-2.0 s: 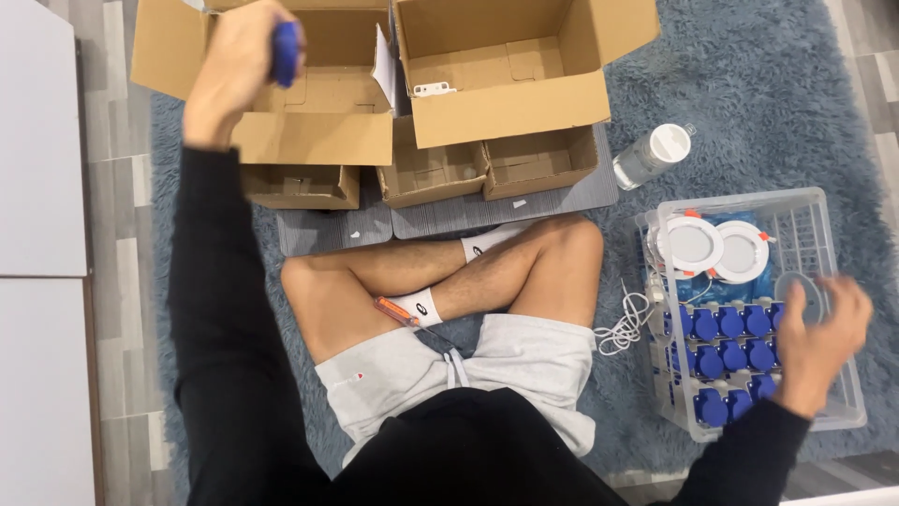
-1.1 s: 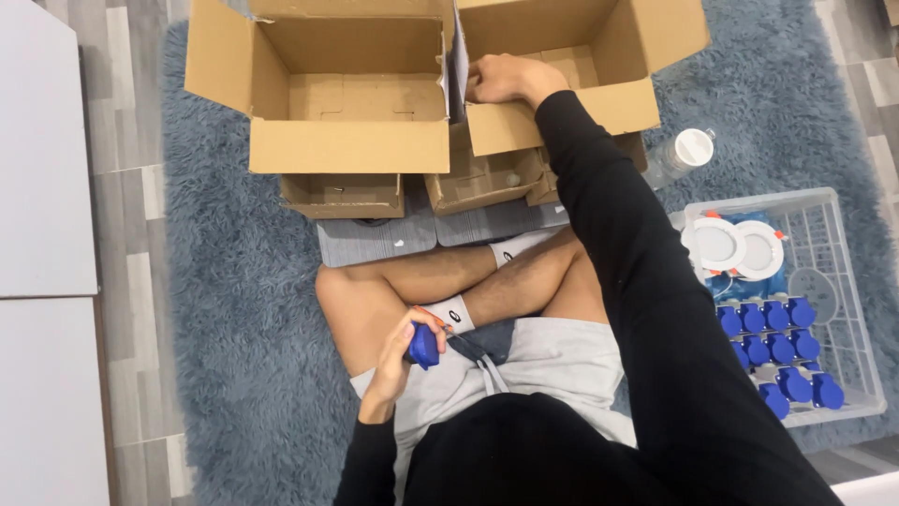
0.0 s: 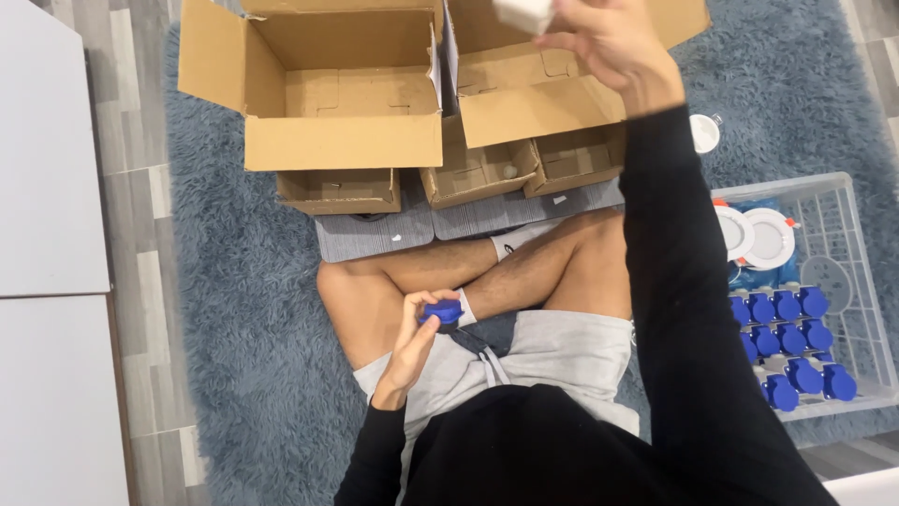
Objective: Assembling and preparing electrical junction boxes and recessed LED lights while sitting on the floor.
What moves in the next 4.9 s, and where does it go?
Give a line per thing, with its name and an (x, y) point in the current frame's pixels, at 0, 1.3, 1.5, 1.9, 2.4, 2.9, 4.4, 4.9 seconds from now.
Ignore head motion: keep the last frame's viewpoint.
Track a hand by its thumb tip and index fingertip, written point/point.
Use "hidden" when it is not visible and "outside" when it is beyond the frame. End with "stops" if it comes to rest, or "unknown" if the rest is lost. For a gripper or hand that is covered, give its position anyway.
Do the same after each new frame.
blue socket cover with flip lid: (442, 312) (506, 295) (509, 297) (504, 304) (474, 281) (493, 243) (510, 234) (492, 275)
white junction box base: (524, 13) (525, 300) (530, 296) (527, 299) (472, 256) (479, 228) (496, 219) (487, 257)
small white cable gland: (508, 171) (508, 171) (508, 171) (508, 171) hidden hidden hidden (518, 251)
left hand: (437, 322)/(436, 303) (521, 321)/(509, 283) (522, 320)/(510, 284) (524, 339)/(514, 290) (496, 295)/(459, 236) (516, 259)/(479, 207) (534, 245)/(496, 195) (512, 285)/(489, 239)
right hand: (562, 9)/outside (513, 333)/(506, 270) (513, 334)/(507, 271) (515, 334)/(510, 272) (490, 225)/(483, 192) (444, 195)/(466, 208) (498, 181)/(484, 180) (525, 262)/(520, 248)

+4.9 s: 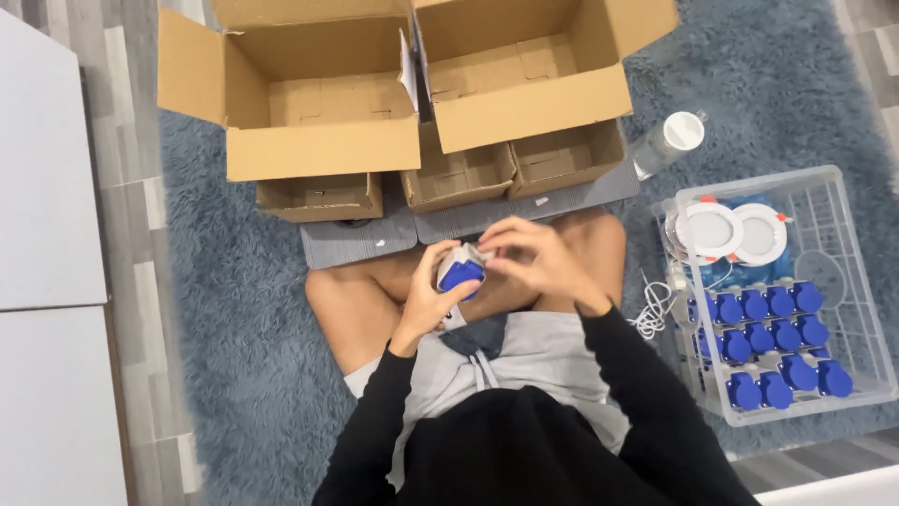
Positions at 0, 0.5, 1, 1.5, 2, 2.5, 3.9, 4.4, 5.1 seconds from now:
blue socket cover with flip lid: (461, 278) (457, 297) (466, 299) (484, 313) (507, 361) (510, 364) (463, 234) (461, 228) (459, 217)
white junction box base: (454, 260) (463, 283) (466, 284) (476, 292) (502, 339) (506, 339) (464, 247) (464, 241) (468, 234)
small white cable gland: (479, 254) (483, 282) (488, 285) hidden hidden hidden hidden hidden hidden
orange-handled screwdriver: (416, 311) (416, 311) (416, 311) (416, 311) (416, 311) (416, 311) (435, 321) (475, 318) (431, 149)
left hand: (480, 287)/(459, 243) (472, 300)/(460, 273) (482, 301)/(466, 278) (503, 317)/(475, 286) (524, 370)/(506, 328) (526, 374)/(507, 325) (487, 253)/(457, 212) (484, 244)/(453, 212) (475, 238)/(451, 203)
right hand: (489, 265)/(482, 251) (489, 289)/(483, 276) (489, 295)/(487, 286) (494, 287)/(491, 287) (537, 295)/(497, 292) (552, 267)/(512, 296) (431, 335)/(428, 313) (470, 333)/(461, 304) (476, 146)/(505, 130)

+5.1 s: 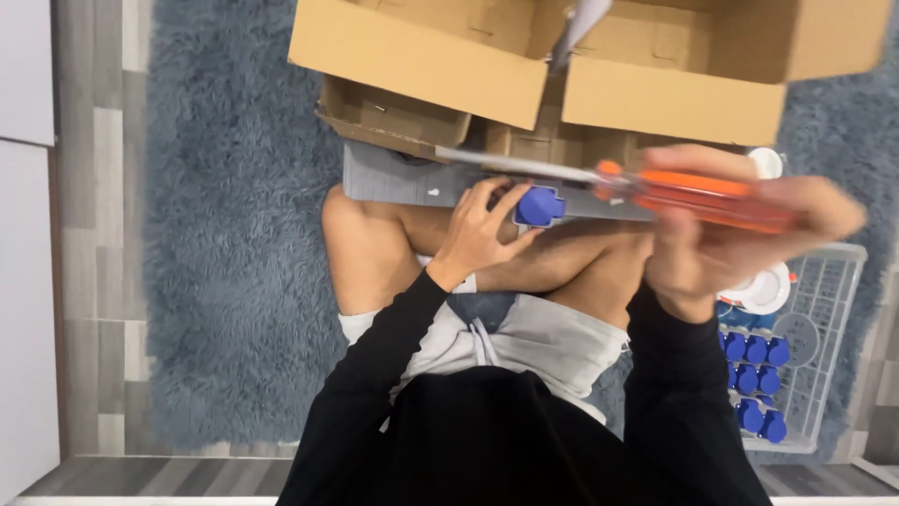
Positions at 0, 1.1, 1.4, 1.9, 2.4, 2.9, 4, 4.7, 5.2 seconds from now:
blue socket cover with flip lid: (538, 207) (567, 202) (563, 203) (552, 214) (558, 225) stops
white junction box base: (532, 222) hidden hidden (539, 214) hidden hidden (544, 237) stops
orange-handled screwdriver: (646, 188) (448, 130) (469, 171) (420, 174) (454, 175) (449, 169) (677, 329) (688, 347) (742, 356)
small metal screw: hidden hidden hidden hidden hidden hidden (458, 235) (480, 259) (513, 282)
left hand: (537, 227)/(528, 183) (541, 247)/(537, 197) (527, 235)/(520, 192) (515, 217)/(501, 188) (396, 175)/(360, 141) (364, 166)/(361, 164) (451, 238)/(454, 209) (465, 253)/(473, 240) (501, 276)/(512, 269)
right hand: (671, 185)/(756, 203) (438, 154)/(458, 157) (449, 163)/(482, 151) (411, 170)/(416, 154) (429, 166)/(444, 140) (458, 149)/(488, 130) (636, 267)/(681, 253) (655, 287)/(695, 271) (694, 277)/(775, 237)

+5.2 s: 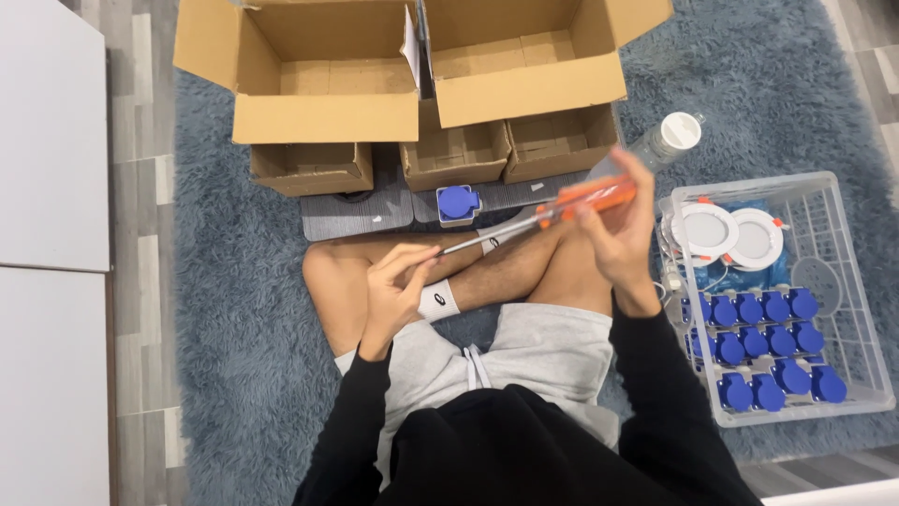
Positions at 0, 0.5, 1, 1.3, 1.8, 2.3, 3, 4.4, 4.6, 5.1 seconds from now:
orange-handled screwdriver: (562, 208) (532, 137) (491, 144) (486, 135) (479, 140) (480, 125) (479, 123) (461, 150) (463, 141) (467, 150)
small metal screw: (438, 254) (466, 197) (464, 204) (465, 202) (464, 204) hidden hidden hidden hidden hidden
left hand: (437, 261)/(441, 249) (472, 229)/(449, 197) (476, 228)/(455, 202) (476, 229)/(456, 202) (476, 229)/(455, 203) (476, 226)/(456, 199) (475, 224)/(455, 197) (469, 226)/(450, 198) stops
right hand: (577, 204)/(618, 149) (538, 127)/(559, 103) (498, 148)/(500, 123) (465, 143)/(493, 108) (484, 150)/(461, 111) (430, 133)/(464, 66) (442, 135)/(461, 78) (450, 162)/(432, 104) (423, 141)/(438, 94) (460, 171)/(441, 108)

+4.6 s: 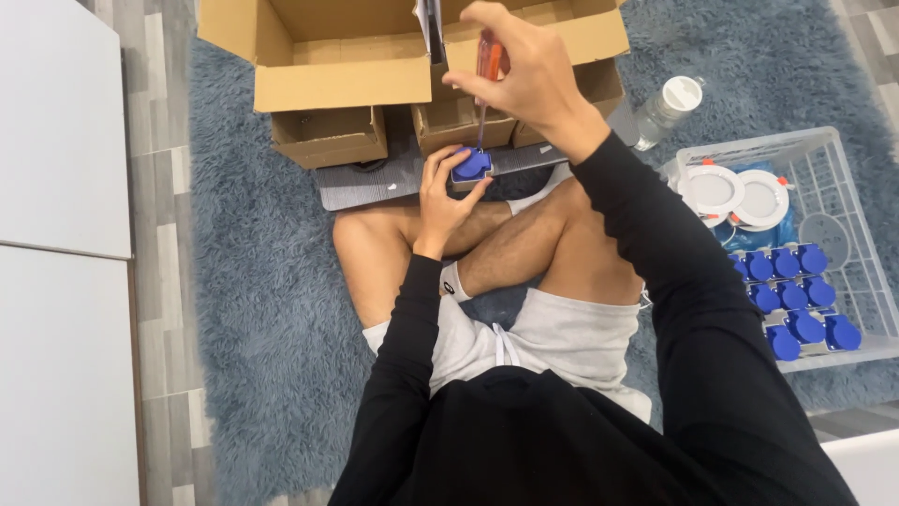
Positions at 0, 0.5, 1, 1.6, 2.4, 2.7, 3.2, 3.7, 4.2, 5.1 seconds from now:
blue socket cover with flip lid: (472, 164) (471, 161) (470, 161) (470, 161) (467, 161) (472, 160) (473, 164) (476, 166) (479, 166) (490, 134)
white junction box base: (471, 181) (472, 177) (471, 180) (471, 179) (469, 180) (476, 180) (477, 182) (476, 183) (474, 182) (486, 169)
orange-handled screwdriver: (487, 70) (492, 75) (491, 80) (490, 81) (716, 109) (669, 204) hidden hidden hidden (733, 181)
right hand: (448, 77)/(464, 18) (485, 101)/(467, 30) (502, 98)/(466, 18) (509, 100)/(463, 20) (780, 53)/(776, 0) (659, 195)/(652, 216) (651, 262)/(630, 258) (650, 255)/(628, 242) (652, 228)/(636, 240) (720, 190)/(725, 165)

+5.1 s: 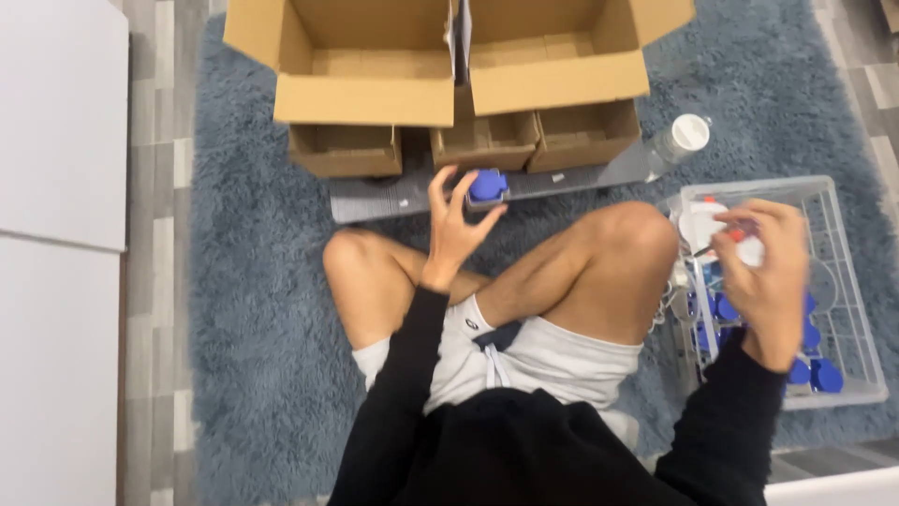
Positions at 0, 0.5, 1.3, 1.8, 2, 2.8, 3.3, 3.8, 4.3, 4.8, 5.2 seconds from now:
blue socket cover with flip lid: (487, 186) (487, 186) (487, 186) (487, 186) (487, 186) (487, 186) (487, 186) (487, 186) (487, 186) (487, 186) (493, 149)
white junction box base: (485, 204) (485, 204) (485, 204) (485, 204) (485, 204) (485, 204) (485, 204) (485, 204) (485, 204) (485, 204) (485, 180)
orange-handled screwdriver: (730, 236) (576, 98) (366, 106) (434, 102) (462, 104) (566, 184) (576, 203) (578, 228) (576, 239) (620, 188) (600, 92)
small metal screw: hidden hidden hidden (335, 81) (351, 87) (439, 190) (470, 210) (451, 230) (454, 243) (486, 210) (518, 120)
left hand: (504, 209)/(475, 173) (376, 284)/(346, 270) (371, 336)/(360, 338) (375, 329)/(355, 316) (373, 329)/(365, 328) (424, 226)/(399, 191) (471, 216)/(466, 205) (446, 236)/(442, 235) (438, 255)/(436, 252) (468, 228)/(463, 212) (512, 168)/(495, 137)
right hand: (716, 242)/(724, 219) (630, 103)/(630, 83) (371, 120)/(364, 97) (447, 120)/(459, 91) (481, 117)/(495, 93) (596, 180)/(598, 169) (603, 202)/(607, 191) (602, 229)/(615, 210) (599, 238)/(619, 229) (640, 189)/(689, 146) (613, 100)/(660, 39)

